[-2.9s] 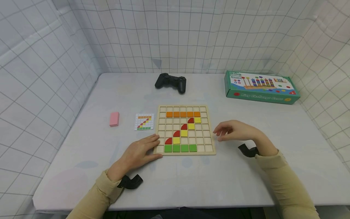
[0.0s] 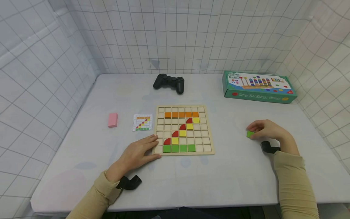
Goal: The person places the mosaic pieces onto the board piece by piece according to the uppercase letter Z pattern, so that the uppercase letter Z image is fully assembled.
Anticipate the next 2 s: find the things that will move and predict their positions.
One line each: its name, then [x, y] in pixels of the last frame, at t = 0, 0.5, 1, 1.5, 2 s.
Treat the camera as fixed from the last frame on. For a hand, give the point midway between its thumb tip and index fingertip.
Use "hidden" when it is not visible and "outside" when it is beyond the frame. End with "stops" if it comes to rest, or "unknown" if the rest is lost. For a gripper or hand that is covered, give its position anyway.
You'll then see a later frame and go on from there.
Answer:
green square mosaic tile: [250, 134] [230, 134] [205, 140] [200, 147] [199, 148]
right hand: [243, 133] [224, 135] [201, 139] [194, 145] [193, 146]

